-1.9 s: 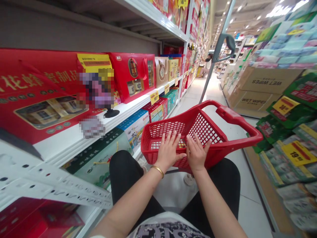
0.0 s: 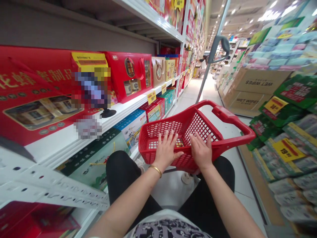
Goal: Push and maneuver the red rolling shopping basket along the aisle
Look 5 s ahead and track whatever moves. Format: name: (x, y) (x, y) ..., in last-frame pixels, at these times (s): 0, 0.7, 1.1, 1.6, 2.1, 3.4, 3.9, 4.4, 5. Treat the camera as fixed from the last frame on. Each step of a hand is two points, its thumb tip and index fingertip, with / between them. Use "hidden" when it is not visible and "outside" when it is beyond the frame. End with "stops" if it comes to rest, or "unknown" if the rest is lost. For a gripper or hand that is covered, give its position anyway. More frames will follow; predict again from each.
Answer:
left hand: (183, 151)/(178, 134) (184, 153)/(178, 135) (178, 152)/(174, 136) (170, 155)/(159, 137) (175, 156)/(165, 138) stops
right hand: (195, 143)/(192, 135) (204, 140)/(204, 133) (178, 145)/(176, 138) (165, 146)/(162, 138) (183, 142)/(182, 135) (181, 144)/(180, 137) (171, 147)/(169, 142) (184, 144)/(183, 139) (208, 140)/(209, 134)

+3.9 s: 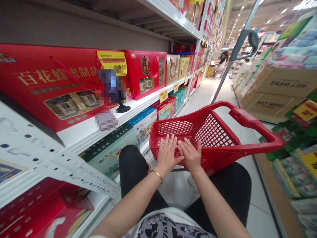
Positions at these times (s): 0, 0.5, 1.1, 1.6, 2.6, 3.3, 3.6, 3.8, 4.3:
right hand: (182, 147)/(180, 142) (196, 146)/(195, 140) (223, 144)/(225, 137) (236, 144)/(239, 137) (184, 147)/(182, 141) (184, 143)/(183, 139) (243, 145)/(241, 139) (207, 144)/(206, 139) (228, 151)/(230, 142)

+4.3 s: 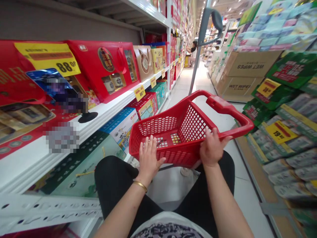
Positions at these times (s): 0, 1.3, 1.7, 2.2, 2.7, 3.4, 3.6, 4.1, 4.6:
red rolling shopping basket: (181, 131) (187, 131) (188, 130) (190, 130) (188, 128) (185, 127) stops
left hand: (166, 156)/(156, 138) (177, 134)/(175, 124) (178, 135)/(175, 123) (187, 147)/(186, 128) (187, 145)/(183, 124) unknown
right hand: (207, 141)/(207, 132) (205, 141)/(214, 136) (206, 139)/(215, 133) (197, 137)/(199, 128) (195, 140)/(192, 132) (201, 139)/(199, 132) (192, 143)/(189, 136) (191, 144)/(189, 137) (174, 143)/(170, 138)

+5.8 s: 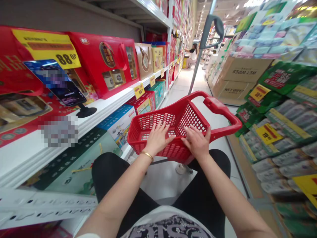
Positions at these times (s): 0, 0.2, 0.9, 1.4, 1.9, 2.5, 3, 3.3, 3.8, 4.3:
left hand: (175, 136)/(169, 125) (174, 137)/(169, 125) (150, 130)/(146, 121) (152, 136)/(143, 125) (152, 138)/(143, 125) (156, 142)/(146, 126) (152, 140)/(150, 127) (156, 141)/(154, 128) (152, 139)/(151, 127) (151, 138)/(150, 127)
right hand: (186, 135)/(184, 128) (184, 136)/(180, 128) (162, 135)/(160, 128) (172, 131)/(173, 123) (160, 139)/(161, 130) (175, 135)/(176, 127) (160, 137)/(159, 127) (174, 135)/(174, 125) (172, 135)/(172, 125) (159, 143)/(156, 136)

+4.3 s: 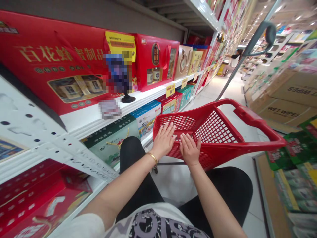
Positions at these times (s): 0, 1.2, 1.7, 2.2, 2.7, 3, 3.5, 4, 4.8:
red rolling shopping basket: (206, 134) (205, 133) (206, 135) (204, 138) (203, 138) (203, 140) (201, 140) (201, 137) (199, 138)
left hand: (175, 137)/(176, 126) (176, 137)/(177, 126) (177, 142)/(177, 129) (178, 151)/(176, 136) (174, 152)/(174, 139) (174, 153)/(174, 139) (177, 152)/(177, 139) (195, 155)/(191, 134) (196, 157)/(193, 137)
right hand: (181, 143)/(179, 136) (179, 143)/(178, 135) (179, 144)/(178, 137) (181, 151)/(178, 144) (184, 153)/(183, 145) (201, 151)/(204, 142) (195, 148)/(196, 138) (195, 144)/(195, 137) (211, 144)/(212, 134)

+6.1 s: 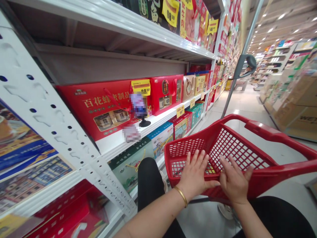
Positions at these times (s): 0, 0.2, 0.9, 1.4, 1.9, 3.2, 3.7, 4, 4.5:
red rolling shopping basket: (220, 159) (219, 160) (218, 157) (215, 157) (215, 155) (236, 138) (230, 139) (224, 133) (217, 131)
left hand: (221, 186)/(209, 156) (221, 185)/(209, 156) (218, 182)/(209, 156) (218, 182)/(207, 155) (217, 181)/(207, 154) (231, 155)/(219, 136) (221, 150)/(217, 136) (211, 149)/(209, 136) (203, 142)/(199, 130)
right hand: (224, 170)/(220, 159) (227, 170)/(221, 159) (239, 164)/(237, 153) (245, 165)/(241, 152) (231, 168)/(223, 155) (241, 155)/(236, 144) (225, 150)/(221, 142) (226, 144)/(221, 139) (211, 143)/(208, 138)

